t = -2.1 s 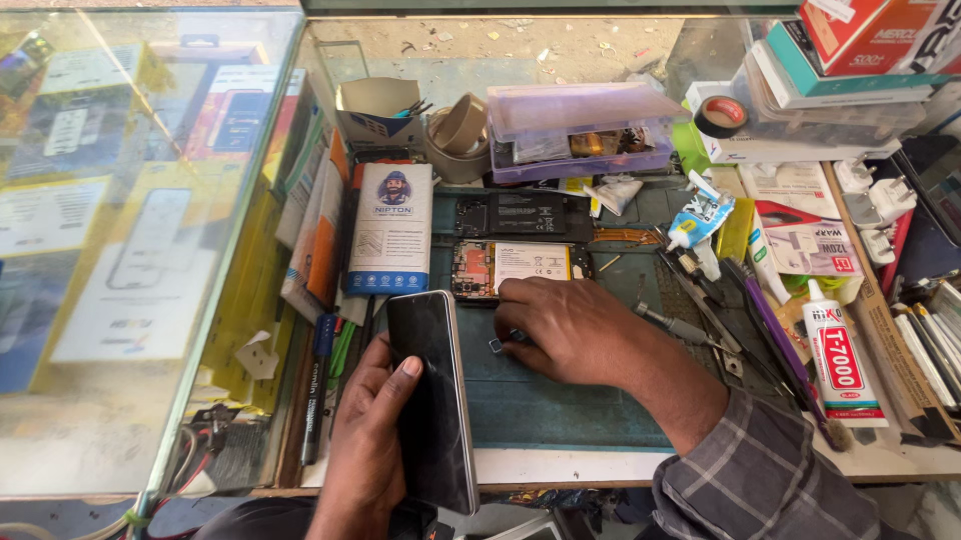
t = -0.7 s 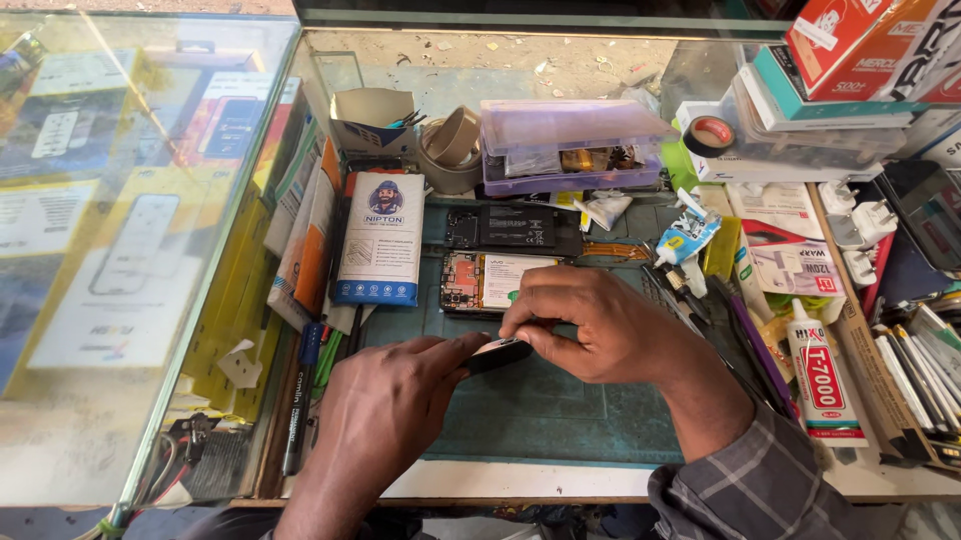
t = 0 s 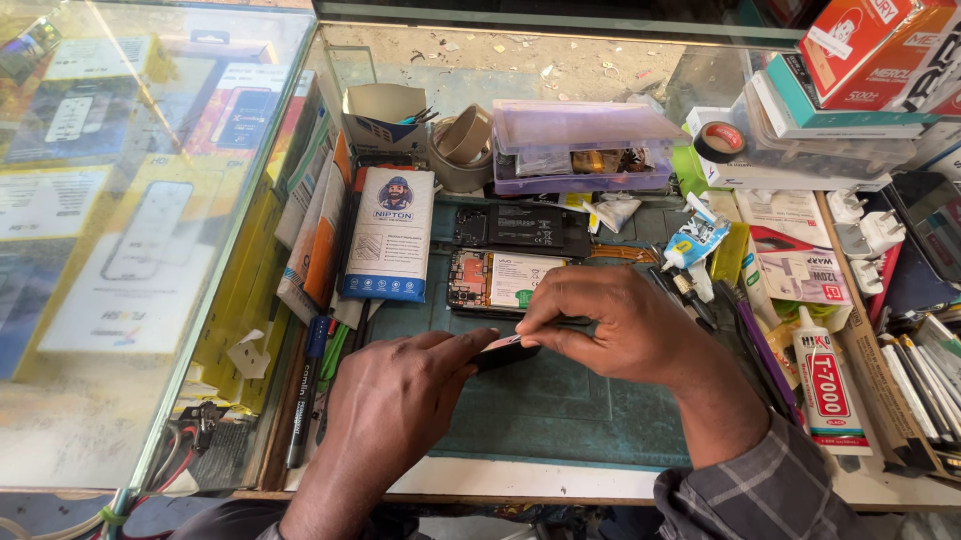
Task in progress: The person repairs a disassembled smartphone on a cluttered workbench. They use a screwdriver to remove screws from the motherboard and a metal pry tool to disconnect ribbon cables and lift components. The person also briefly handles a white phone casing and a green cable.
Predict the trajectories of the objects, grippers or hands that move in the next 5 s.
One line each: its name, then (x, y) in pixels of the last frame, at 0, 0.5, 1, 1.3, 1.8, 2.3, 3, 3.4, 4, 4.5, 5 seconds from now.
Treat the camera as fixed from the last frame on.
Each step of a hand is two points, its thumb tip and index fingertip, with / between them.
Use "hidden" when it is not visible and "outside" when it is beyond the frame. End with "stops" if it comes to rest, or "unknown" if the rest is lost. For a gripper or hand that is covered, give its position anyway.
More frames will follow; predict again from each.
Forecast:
white smartphone with black screen: (495, 354) (495, 356) (492, 356) (497, 353) (479, 348) (487, 329) (454, 334) (452, 403) (462, 433) (538, 495) (522, 539)
green rubber band: hidden hidden hidden hidden hidden hidden hidden hidden hidden (612, 424) (583, 437)
left hand: (470, 368)/(492, 328) (468, 367)/(490, 327) (469, 367)/(491, 327) (468, 368)/(485, 330) (432, 380)/(416, 363) (470, 417)/(461, 295) (488, 374)/(477, 303) (466, 399)/(484, 345) (478, 435)/(494, 366) outside/(564, 409) outside/(557, 505)
right hand: (531, 348)/(530, 331) (521, 348)/(518, 332) (526, 363)/(522, 346) (518, 361)/(515, 334) (528, 357)/(522, 337) (558, 298)/(537, 295) (577, 312)/(574, 245) (823, 337)/(817, 322) (803, 327)/(808, 313) (609, 446)/(609, 433) (602, 385)/(606, 360)

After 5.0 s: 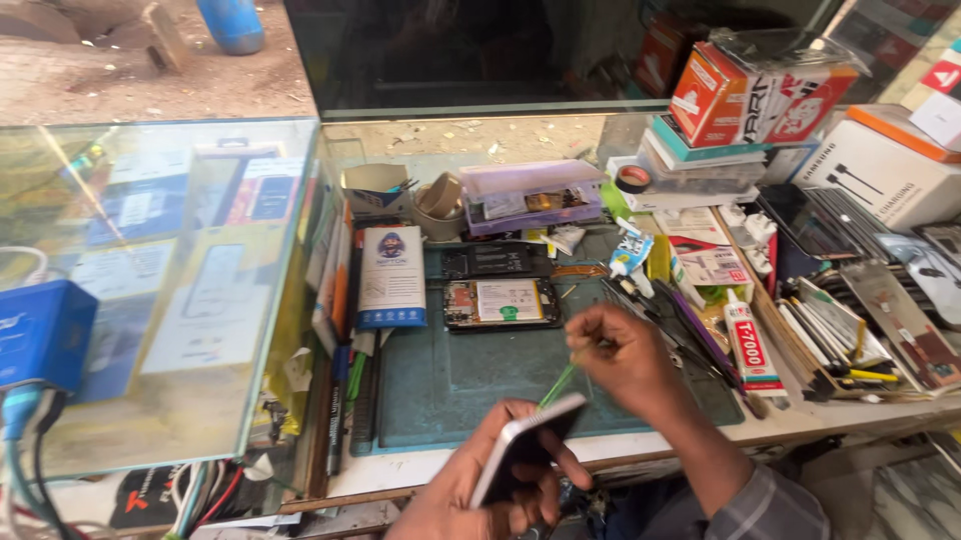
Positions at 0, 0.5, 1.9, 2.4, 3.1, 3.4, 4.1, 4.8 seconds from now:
white smartphone with black screen: (526, 450) (485, 397) (516, 416) (487, 425) (505, 421) (461, 394) (483, 409) (474, 412)
green rubber band: (560, 384) (485, 489) (505, 434) (486, 405) (505, 409) (460, 379) (482, 390) (476, 392)
left hand: (520, 514)/(548, 428) (495, 451)/(478, 398) (510, 471)/(492, 396) (434, 406)/(511, 384) (451, 415)/(499, 389) (424, 373)/(492, 359) (446, 382)/(513, 372) (441, 381)/(511, 373)
right hand: (572, 356)/(570, 335) (582, 530)/(578, 496) (578, 513)/(571, 474) (516, 529)/(518, 402) (553, 521)/(545, 416) outside/(639, 479) outside/(723, 530) (777, 470)/(769, 461)

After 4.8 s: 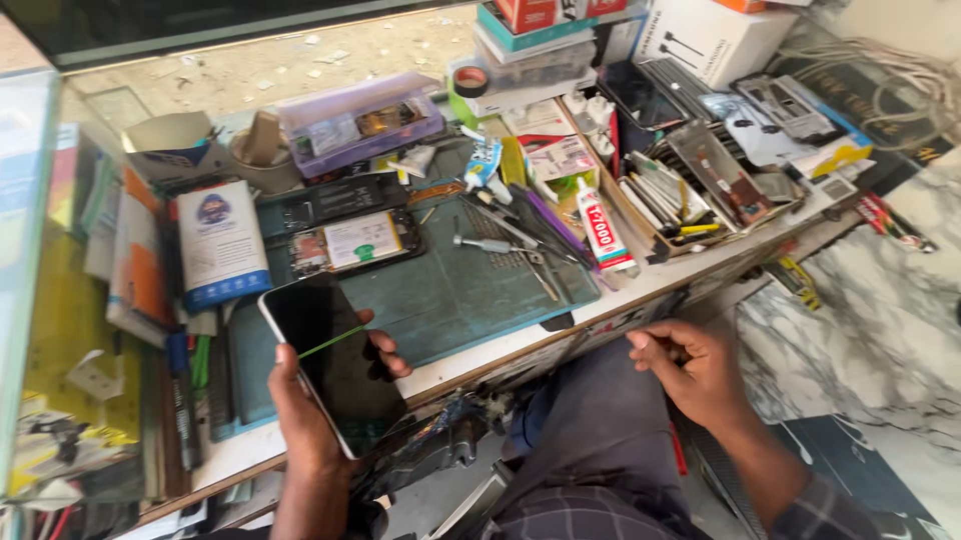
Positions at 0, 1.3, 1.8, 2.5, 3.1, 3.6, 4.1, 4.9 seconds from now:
white smartphone with black screen: (333, 363) (330, 359) (353, 351) (499, 380) (748, 359) (786, 331) (750, 282) (749, 277)
green rubber band: (330, 342) (327, 338) (352, 332) (500, 389) (735, 357) (777, 328) (743, 265) hidden
worn wooden drawer: (638, 320) (658, 310) (699, 335) (685, 339) stops
left hand: (282, 341)/(370, 313) (275, 337)/(367, 314) (301, 323)/(393, 308) (480, 423)/(515, 327) (423, 404)/(425, 369) (390, 377)/(386, 347) (391, 374)/(388, 353) (402, 378)/(398, 354)
right hand: (635, 338)/(630, 333) (733, 287)/(706, 305) (842, 369)/(771, 391) (523, 463)/(525, 331) (764, 424)/(754, 350) (799, 372)/(817, 334) (734, 307)/(777, 264) (744, 301)/(760, 266)

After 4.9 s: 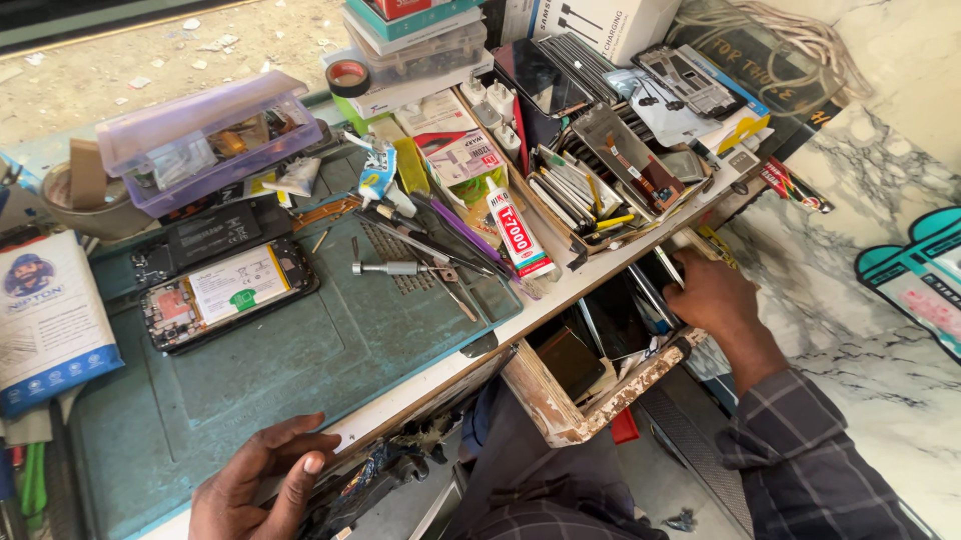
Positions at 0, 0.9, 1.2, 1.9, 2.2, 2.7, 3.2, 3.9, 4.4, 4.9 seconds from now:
white smartphone with black screen: (668, 270) (681, 287) (711, 286) (666, 282) (648, 284) (648, 284) hidden hidden hidden hidden
worn wooden drawer: (616, 342) (616, 342) (616, 342) (616, 342) (616, 342) (599, 336) (580, 321) hidden hidden hidden
left hand: (318, 458)/(311, 426) (329, 456)/(321, 418) (334, 458)/(323, 423) (337, 459)/(324, 421) (326, 459)/(320, 430) (294, 450)/(294, 425) (278, 452)/(280, 426) (167, 375)/(125, 358) (178, 377)/(112, 342) (182, 388)/(120, 346)
right hand: (667, 292)/(676, 255) (726, 296)/(711, 269) (734, 276)/(716, 260) (681, 280)/(682, 248) (663, 285)/(666, 273) (669, 284)/(661, 244) (622, 259)/(663, 211) (266, 320)/(214, 247) (278, 307)/(240, 235) (270, 312)/(253, 245)

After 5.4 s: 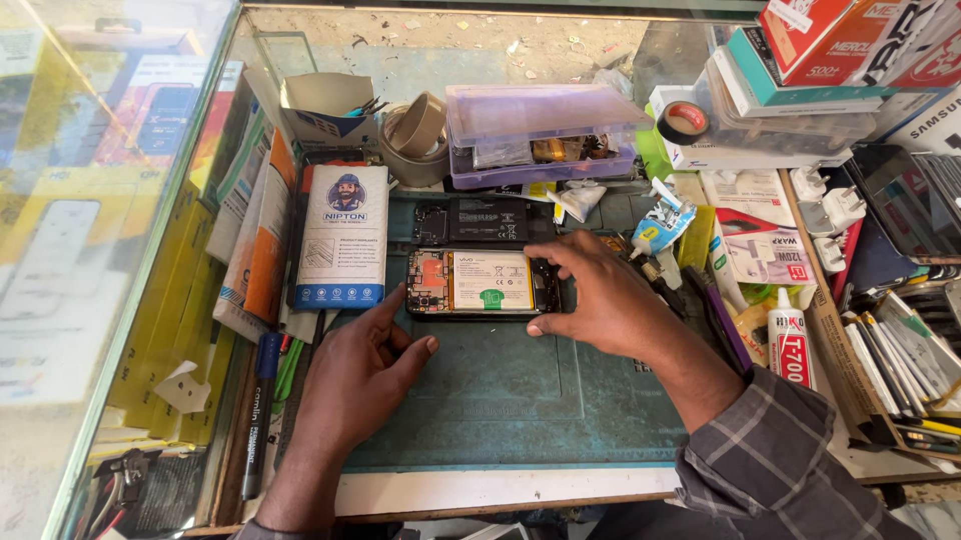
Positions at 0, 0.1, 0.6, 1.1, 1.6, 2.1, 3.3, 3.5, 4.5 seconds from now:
opened phone with white battery: (483, 280) (484, 280) (487, 277) (497, 306) (499, 385) stops
left hand: (429, 347)/(399, 280) (432, 344)/(398, 281) (426, 346)/(401, 266) (387, 351)/(403, 309) (410, 403)/(417, 385) (408, 415)/(404, 391) (409, 389)/(407, 346) stops
right hand: (534, 337)/(530, 253) (533, 335)/(530, 246) (524, 330)/(532, 252) (552, 355)/(542, 268) (562, 437)/(529, 336) (560, 436)/(530, 340) (520, 304)/(524, 294) (520, 305)/(526, 295) (479, 314)/(491, 273)

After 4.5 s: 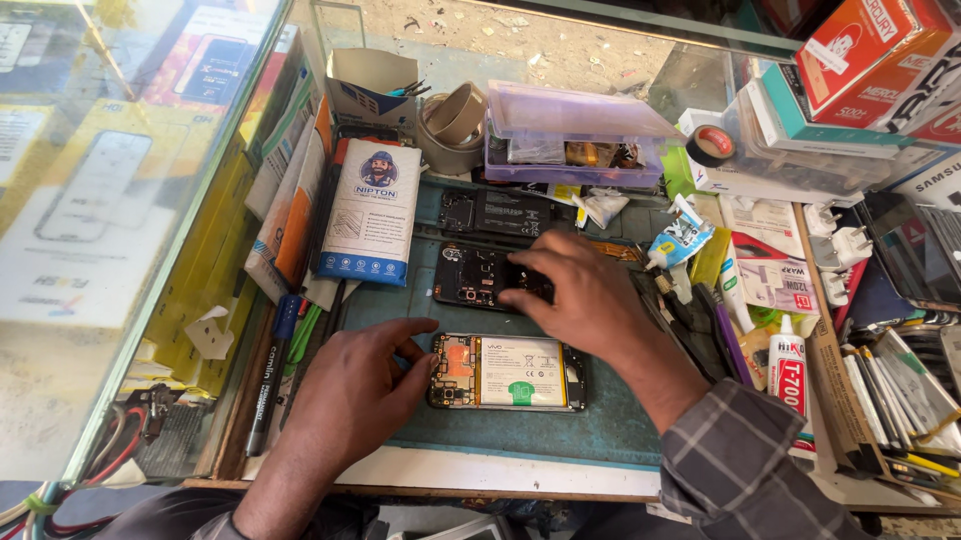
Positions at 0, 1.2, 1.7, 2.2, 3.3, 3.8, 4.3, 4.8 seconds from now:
black motherboard cover: (488, 276) (488, 277) (404, 321) (407, 332) (395, 375) (396, 377) hidden hidden
small metal connector bracket: hidden hidden hidden (523, 283) (471, 364) (466, 359) (464, 361) (469, 349)
left hand: (428, 363)/(437, 319) (431, 359)/(433, 317) (407, 322)/(416, 298) (372, 345)/(390, 301) (379, 372)/(368, 347) (393, 373)/(375, 319) (460, 371)/(456, 349) (457, 366)/(448, 359)
right hand: (503, 300)/(518, 262) (524, 269)/(520, 267) (527, 278)/(523, 272) (538, 297)/(543, 285) (488, 375)/(498, 362) (478, 366)/(485, 357) (478, 373)/(483, 355) (487, 357)/(488, 342)

